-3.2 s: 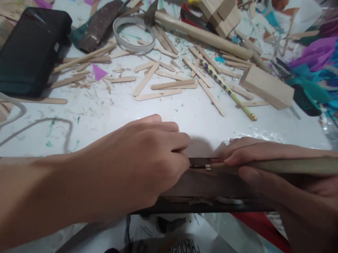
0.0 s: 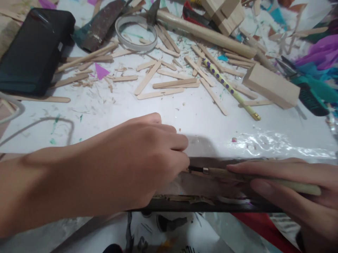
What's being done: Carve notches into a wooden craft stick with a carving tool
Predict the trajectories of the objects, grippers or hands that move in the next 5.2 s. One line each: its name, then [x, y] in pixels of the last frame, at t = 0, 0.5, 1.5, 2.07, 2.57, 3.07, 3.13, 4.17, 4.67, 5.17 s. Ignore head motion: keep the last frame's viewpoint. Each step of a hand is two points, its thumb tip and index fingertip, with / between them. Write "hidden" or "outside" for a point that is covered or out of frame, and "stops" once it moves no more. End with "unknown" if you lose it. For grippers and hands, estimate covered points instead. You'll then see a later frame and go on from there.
wooden-handled carving tool: [256, 179] [262, 179] [251, 181] [259, 181] [333, 143] hidden hidden hidden hidden hidden
notched wooden craft stick: [193, 173] [193, 172] [189, 172] [190, 171] [193, 169] [211, 150] [211, 133] [204, 69] [197, 85] [216, 72]
plain wooden craft stick: hidden hidden hidden hidden hidden hidden hidden [232, 97] [212, 102] [212, 102]
left hand: [162, 158]/[161, 182] [166, 164]/[160, 185] [162, 163]/[160, 183] [173, 165]/[164, 183] [174, 164]/[167, 177] [223, 166]/[199, 155] [242, 162]/[205, 148] [208, 96]/[189, 93] [187, 104]/[190, 101] [191, 98]/[212, 99]
right hand: [243, 174]/[232, 170] [243, 169]/[235, 166] [239, 174]/[229, 170] [239, 174]/[234, 170] [317, 162]/[288, 143] unknown

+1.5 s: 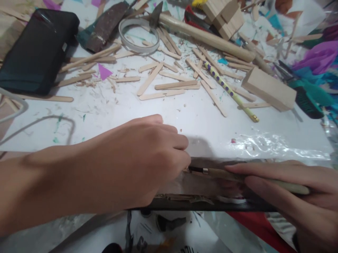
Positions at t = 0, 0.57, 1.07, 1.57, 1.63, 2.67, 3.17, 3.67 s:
wooden-handled carving tool: [250, 179] [258, 179] [327, 144] hidden hidden hidden hidden hidden
notched wooden craft stick: [190, 171] [191, 171] [193, 169] [211, 150] [212, 133] [206, 72] [199, 86] [217, 75]
plain wooden craft stick: hidden hidden hidden hidden hidden [232, 99] [213, 104] [213, 104]
left hand: [163, 163]/[161, 182] [175, 164]/[165, 182] [175, 164]/[168, 177] [223, 166]/[199, 155] [241, 161]/[205, 148] [210, 97]/[191, 94] [189, 105]/[192, 102] [193, 99]/[213, 101]
right hand: [238, 173]/[229, 170] [238, 173]/[233, 170] [312, 162]/[285, 144] unknown

